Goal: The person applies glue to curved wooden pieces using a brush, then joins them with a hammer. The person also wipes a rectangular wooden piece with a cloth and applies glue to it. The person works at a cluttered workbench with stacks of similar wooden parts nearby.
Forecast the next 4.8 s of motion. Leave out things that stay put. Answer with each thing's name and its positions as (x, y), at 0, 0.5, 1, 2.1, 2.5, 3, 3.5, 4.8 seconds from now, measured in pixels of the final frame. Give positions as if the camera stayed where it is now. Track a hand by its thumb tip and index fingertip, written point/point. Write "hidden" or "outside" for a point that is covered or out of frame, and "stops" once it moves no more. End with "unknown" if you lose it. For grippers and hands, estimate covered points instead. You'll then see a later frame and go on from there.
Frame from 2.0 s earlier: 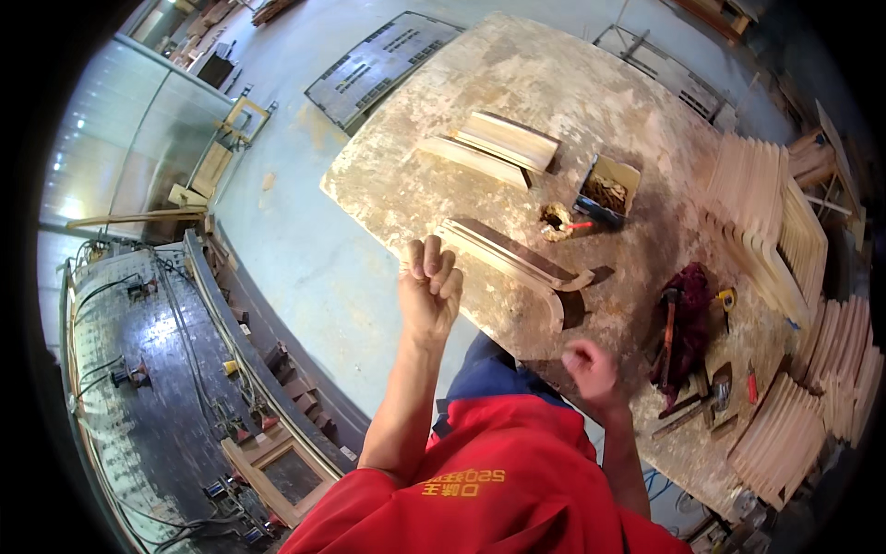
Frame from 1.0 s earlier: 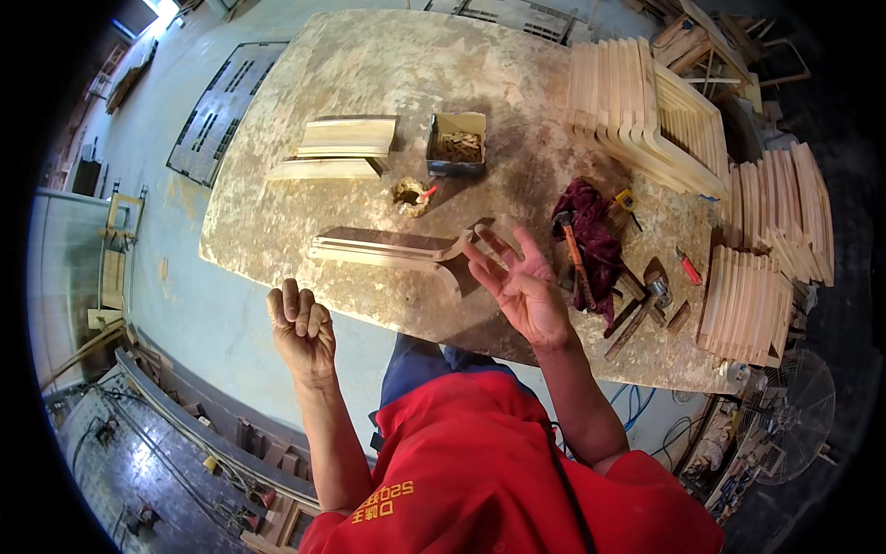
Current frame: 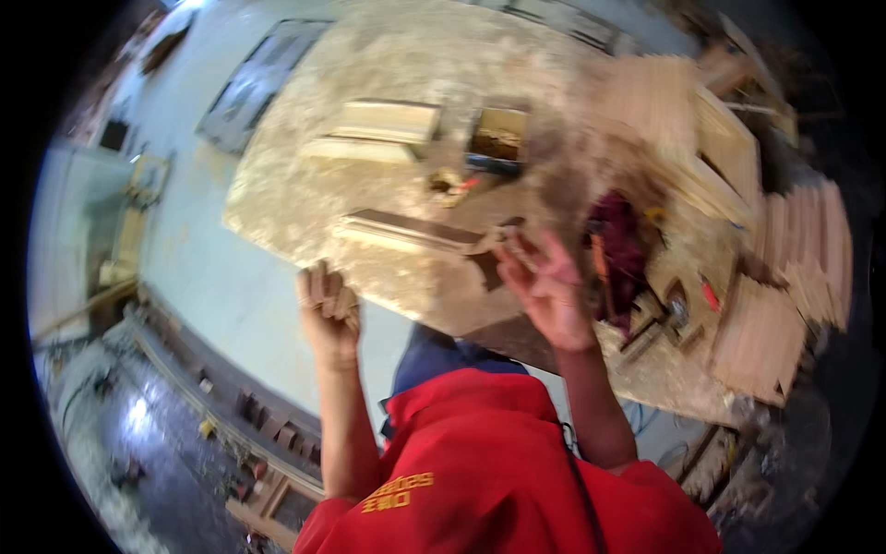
red-handled glue brush: (465, 186) (465, 186) (465, 186) (496, 190) (503, 200) (536, 243) (528, 263) (545, 254)
left hand: (315, 272)/(315, 295) (337, 243)/(328, 263) (348, 215)/(331, 213) (461, 216)/(455, 186) (445, 219)/(439, 198) (427, 267)/(431, 248) (436, 269)/(440, 253) (427, 271)/(428, 254)
right hand: (537, 291)/(535, 223) (526, 268)/(525, 236) (495, 236)/(502, 220) (509, 199)/(508, 195) (520, 211)/(520, 207) (559, 250)/(558, 244) (548, 261)/(546, 265) (562, 251)/(561, 262)

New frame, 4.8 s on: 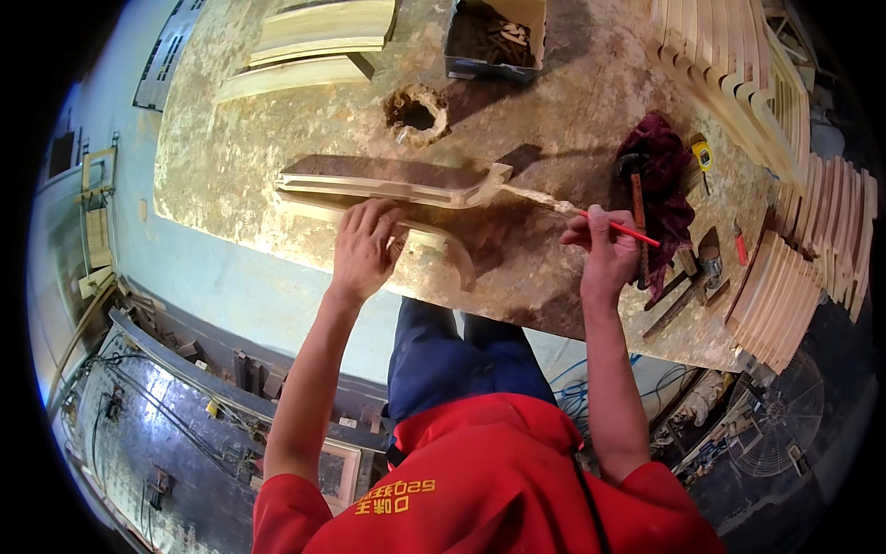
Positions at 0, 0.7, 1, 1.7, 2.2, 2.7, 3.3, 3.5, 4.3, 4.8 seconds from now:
red-handled glue brush: (574, 211) (590, 184) (580, 200) (579, 205) (441, 119) (557, 128) (561, 235) (545, 233) (559, 245) (568, 272)
long hook-ended wooden rail: (385, 223) (382, 223) (382, 223) (382, 223) (372, 221) (392, 243) (382, 229) stops
left hand: (405, 233)/(402, 209) (404, 219)/(400, 181) (404, 219)/(400, 181) (407, 220)/(402, 179) (405, 236)/(405, 208) (406, 250)/(408, 235) (394, 235)/(398, 213) stops
right hand: (600, 208)/(596, 220) (610, 171)/(608, 186) (604, 192)/(601, 207) (602, 206)/(597, 218) (425, 120)/(427, 113) (586, 115)/(579, 115) (590, 239)/(582, 232) (566, 238)/(559, 232) (574, 250)/(570, 249) (587, 269)/(580, 272)

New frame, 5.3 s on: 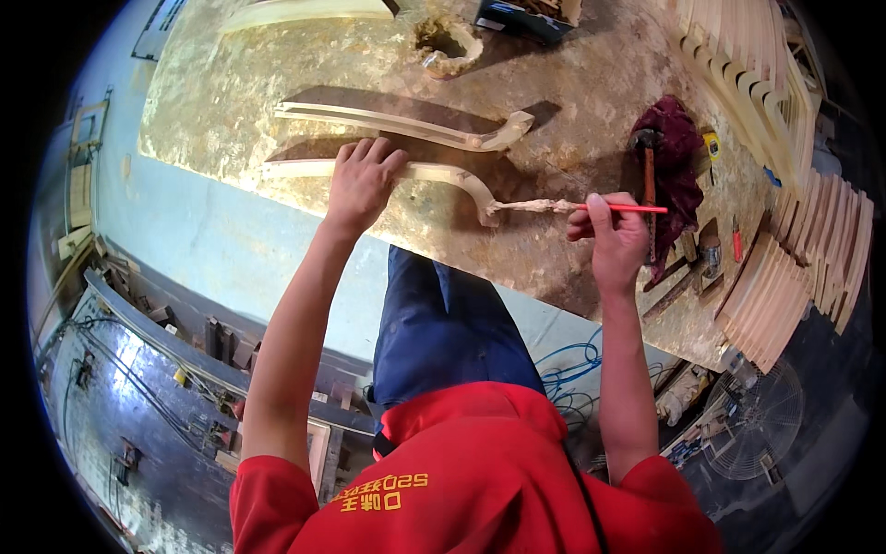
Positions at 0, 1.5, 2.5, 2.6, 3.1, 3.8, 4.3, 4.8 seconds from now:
red-handled glue brush: (577, 206) (568, 220) (570, 76) (478, 40) (447, 83) (498, 90) (504, 65) (475, 65)
wide curved wooden panel with dowel holes: outside outside outside outside outside outside (219, 54) (313, 49)
left hand: (396, 173)/(403, 157) (396, 169)/(401, 154) (394, 173)/(403, 158) (393, 178)/(402, 156) outside outside (182, 54)/(185, 41) (316, 52)/(311, 38)
right hand: (590, 190)/(585, 199) (589, 211)/(585, 223) (570, 62)/(577, 65) (485, 38)/(490, 29) (547, 149)/(555, 137) (467, 43)/(468, 30) (486, 35)/(492, 34) (465, 44)/(466, 38)

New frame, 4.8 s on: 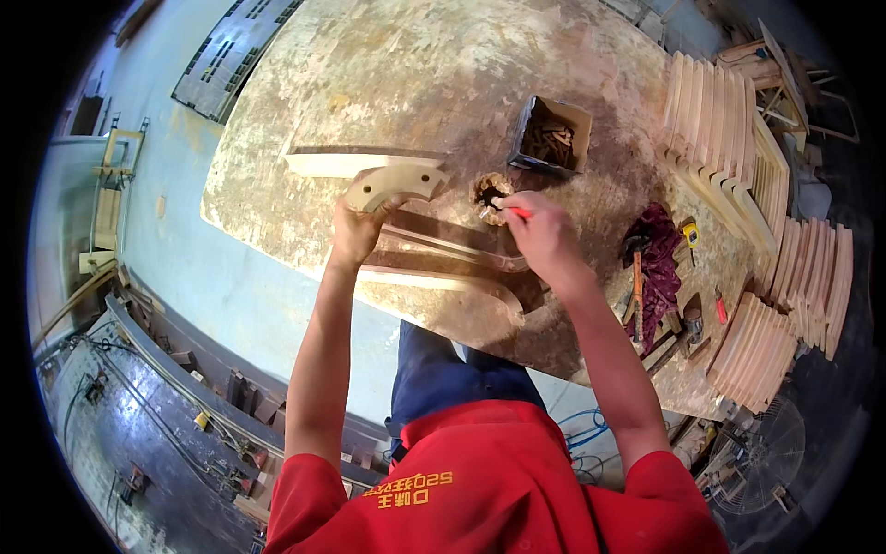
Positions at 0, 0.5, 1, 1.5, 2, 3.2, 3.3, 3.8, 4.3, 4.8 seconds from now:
red-handled glue brush: (511, 208) (584, 237) (574, 244) (531, 216) (524, 223) (485, 246) (518, 225) (548, 243) (571, 233) (585, 262)
wide curved wooden panel with dowel holes: (393, 186) (388, 174) (380, 185) (363, 187) (363, 178) (362, 177) (363, 178) (357, 149) (386, 153) (381, 151)
left hand: (401, 195)/(394, 180) (401, 215)/(403, 184) (404, 218)/(411, 181) (408, 214)/(412, 179) (408, 218)/(410, 178) (412, 220)/(411, 179) (411, 219)/(412, 181) (386, 203)/(388, 170) (402, 213)/(408, 178) (403, 204)/(408, 177)
right hand: (511, 208)/(511, 202) (610, 241)/(606, 237) (602, 241)/(593, 240) (553, 202)/(546, 213) (543, 220)/(542, 226) (476, 240)/(479, 242) (514, 222)/(517, 226) (535, 232)/(537, 226) (577, 225)/(574, 222) (611, 257)/(607, 255)

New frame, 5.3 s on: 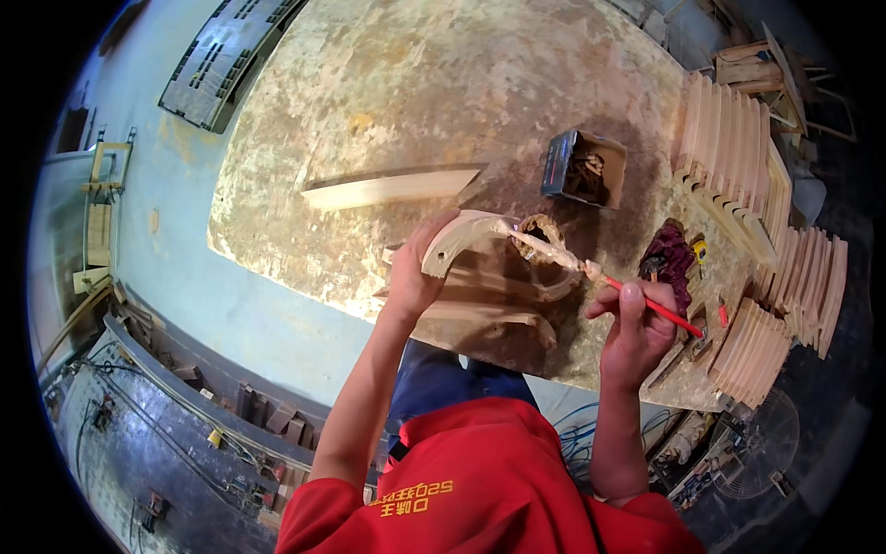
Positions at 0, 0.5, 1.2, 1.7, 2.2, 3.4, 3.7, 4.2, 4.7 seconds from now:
red-handled glue brush: (599, 276) (585, 281) (599, 279) (617, 289) (658, 300) (604, 292) (566, 261) (611, 260) (623, 285)
wide curved wooden panel with dowel holes: (464, 234) (462, 235) (457, 234) (460, 234) (425, 207) (351, 235) (373, 211) (414, 226) (438, 234)
left hand: (451, 251)/(455, 214) (451, 248)/(457, 213) (453, 247)/(453, 215) (454, 246)/(455, 216) (429, 237)/(427, 218) (356, 249)/(334, 217) (381, 230)/(360, 206) (424, 238)/(416, 207) (441, 251)/(437, 218)
right hand: (631, 288)/(628, 289) (613, 296)/(613, 296) (631, 290)/(630, 294) (640, 302)/(643, 308) (679, 334)/(677, 326) (604, 300)/(602, 283) (566, 265)/(568, 261) (631, 264)/(625, 261) (645, 291)/(640, 290)

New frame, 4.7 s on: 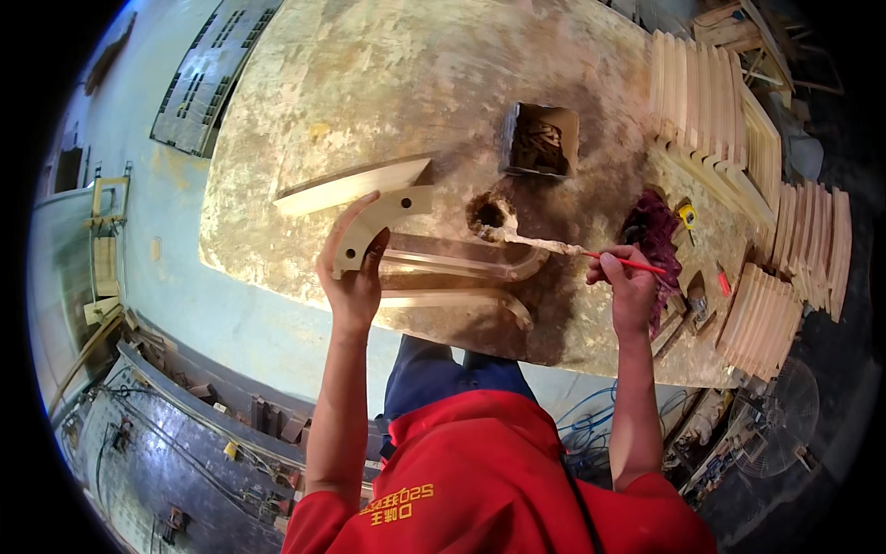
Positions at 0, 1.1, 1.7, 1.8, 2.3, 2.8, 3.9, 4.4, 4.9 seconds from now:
red-handled glue brush: (586, 252) (512, 305) (564, 259) (567, 264) (562, 269) (483, 339) (582, 284) (580, 298) (569, 317)
wide curved wooden panel with dowel holes: (375, 220) (400, 222) (372, 228) (371, 234) (396, 237) (406, 229) (401, 232) stops
left hand: (381, 236)/(372, 206) (394, 239)/(384, 204) (373, 247)/(360, 212) (375, 246)/(361, 215) (391, 250)/(379, 220) (396, 248)/(388, 214) stops
right hand: (609, 256)/(605, 256) (571, 315)/(572, 308) (575, 270)/(575, 263) (587, 277)/(587, 271) (595, 275)/(595, 276) (516, 379)/(527, 372) (607, 300)/(612, 304) (589, 322)/(593, 308) (596, 348)/(607, 334)

